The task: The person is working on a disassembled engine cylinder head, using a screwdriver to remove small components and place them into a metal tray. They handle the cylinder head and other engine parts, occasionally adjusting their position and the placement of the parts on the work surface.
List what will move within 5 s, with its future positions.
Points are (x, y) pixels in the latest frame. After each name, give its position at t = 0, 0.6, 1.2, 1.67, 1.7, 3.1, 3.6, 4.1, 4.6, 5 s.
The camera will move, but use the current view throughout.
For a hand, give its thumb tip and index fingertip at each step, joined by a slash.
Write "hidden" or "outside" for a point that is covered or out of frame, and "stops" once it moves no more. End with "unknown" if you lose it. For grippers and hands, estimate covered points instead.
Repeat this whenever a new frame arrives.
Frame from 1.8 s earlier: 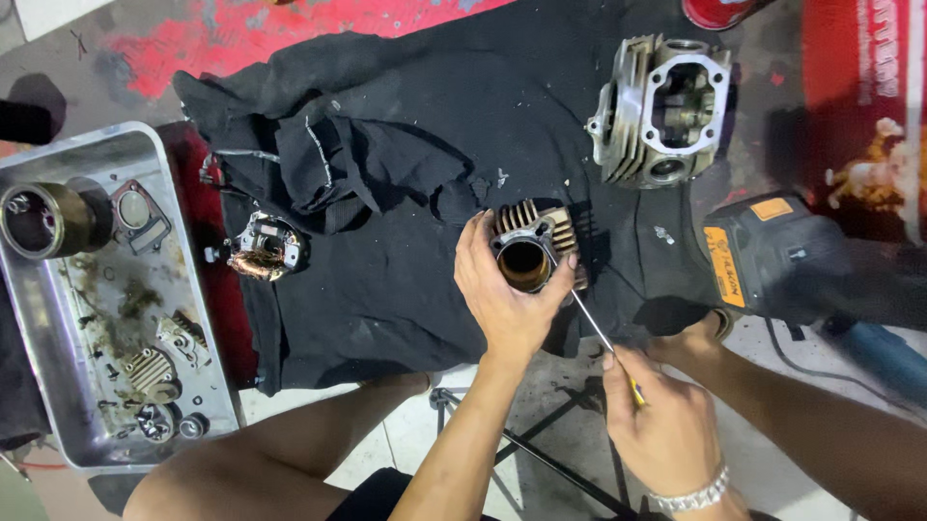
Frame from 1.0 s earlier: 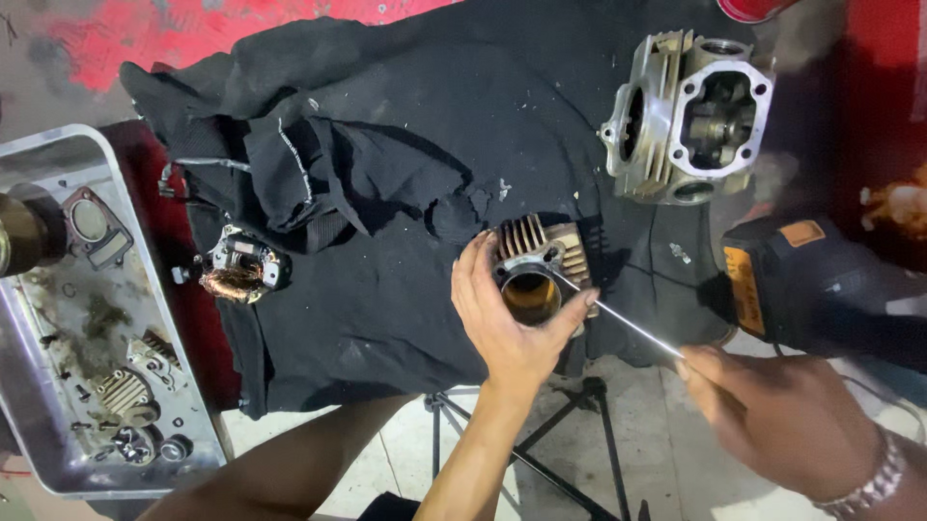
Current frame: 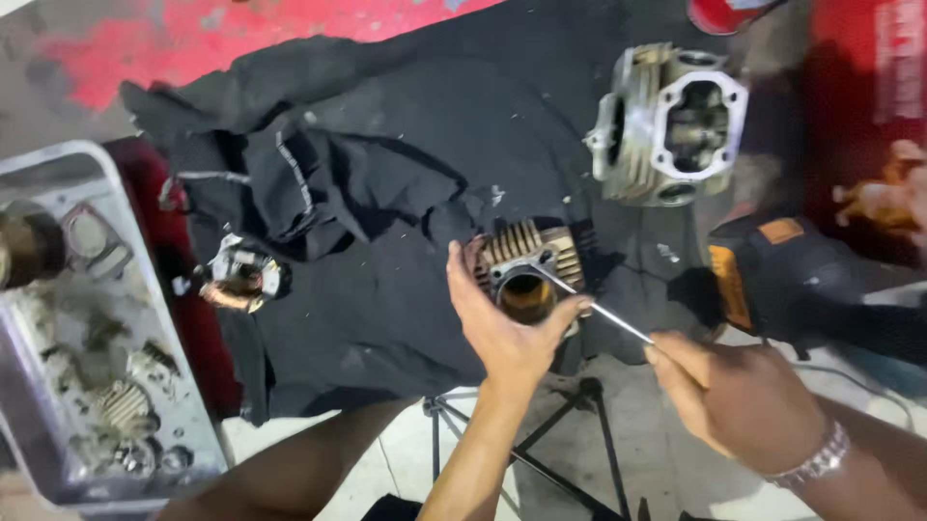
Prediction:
yellow-handled screwdriver: (634, 333) (675, 309) (619, 360) (613, 367) (612, 367) (611, 359) (617, 352) (603, 349) (597, 335) (593, 342)
left hand: (590, 300)/(451, 247) (450, 278)/(469, 259) (554, 328)/(477, 259) (538, 325)/(474, 259) (537, 325)/(473, 260) (470, 290)/(479, 251) stops
right hand: (651, 364)/(653, 338) (691, 339)/(703, 325) (630, 389)/(646, 382) (624, 399)/(636, 378) (623, 398)/(636, 379) (618, 392)/(608, 359) (617, 378)/(606, 361) (605, 376)/(604, 334) (597, 355)/(596, 318) (598, 369)/(597, 334)

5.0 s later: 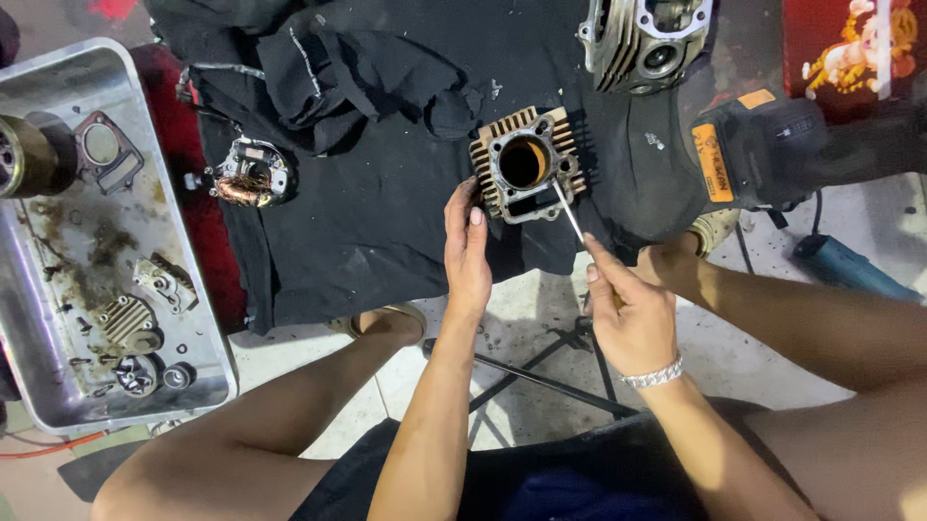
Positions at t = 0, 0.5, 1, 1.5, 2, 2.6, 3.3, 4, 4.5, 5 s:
yellow-handled screwdriver: (585, 243) (575, 248) (562, 260) (568, 257) (567, 258) (565, 256) (577, 264) (567, 270) (580, 274) (570, 279)
left hand: (475, 210)/(472, 180) (475, 210)/(472, 181) (475, 208)/(472, 178) (473, 209)/(472, 177) (474, 208)/(471, 178) (473, 207)/(472, 177) (593, 265)/(594, 284) (582, 265)/(602, 291) (593, 274)/(611, 308) (577, 273)/(599, 298)
right hand: (591, 268)/(588, 236) (583, 285)/(576, 250) (578, 288)/(571, 253) (579, 284)/(573, 252) (573, 286)/(569, 252) (571, 284)/(566, 251) (627, 249)/(632, 235) (641, 330)/(713, 274) (646, 358)/(702, 293) (617, 343)/(668, 275)

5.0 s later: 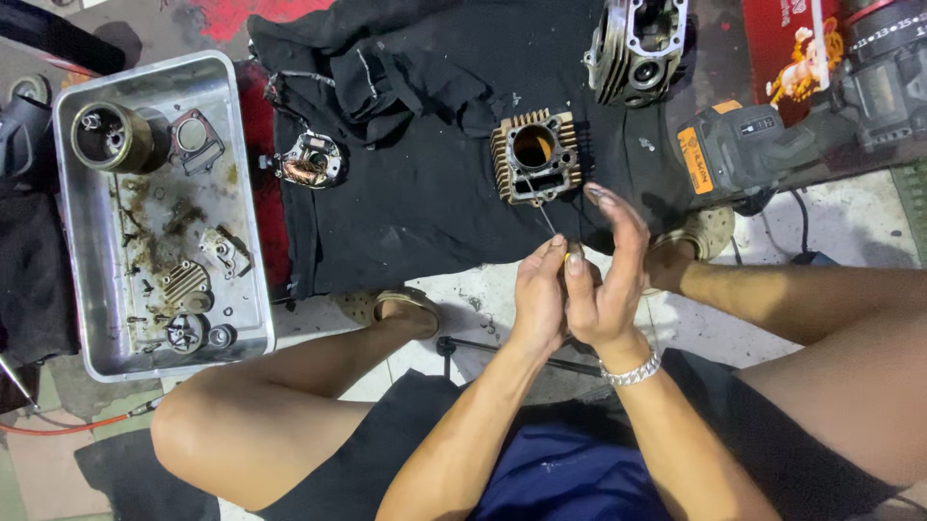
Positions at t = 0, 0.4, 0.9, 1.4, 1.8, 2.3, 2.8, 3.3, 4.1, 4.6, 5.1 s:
right hand: (580, 249)/(614, 194) (591, 250)/(621, 195) (584, 249)/(612, 195) (585, 251)/(610, 195) (587, 250)/(614, 192) (582, 252)/(610, 196) (602, 261)/(643, 197) (597, 256)/(641, 196) (588, 250)/(628, 193) (579, 247)/(644, 186) (600, 261)/(670, 198)

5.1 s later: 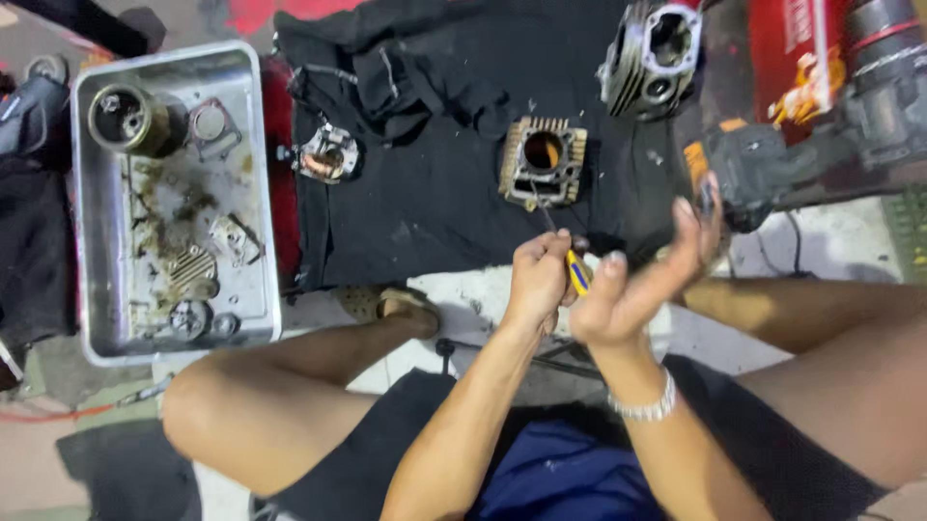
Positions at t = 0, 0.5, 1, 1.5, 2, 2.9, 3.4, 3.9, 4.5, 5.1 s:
yellow-handled screwdriver: (559, 237) (549, 243) (545, 239) (481, 184) (524, 223) (576, 247) (580, 250) (578, 260) (587, 259) (571, 262)
left hand: (564, 238)/(580, 256) (561, 232)/(580, 252) (549, 232)/(572, 253) (487, 186)/(505, 185) (534, 223)/(546, 247) (585, 245)/(596, 263) (589, 254)/(593, 272) (585, 261)/(589, 277) (586, 265)/(594, 271) (580, 265)/(580, 284)
right hand: (618, 265)/(689, 211) (602, 248)/(668, 199) (611, 229)/(659, 186) (556, 244)/(586, 186) (618, 202)/(636, 173) (625, 243)/(643, 197) (639, 235)/(664, 190) (611, 265)/(662, 202) (615, 257)/(676, 206) (630, 248)/(659, 208)

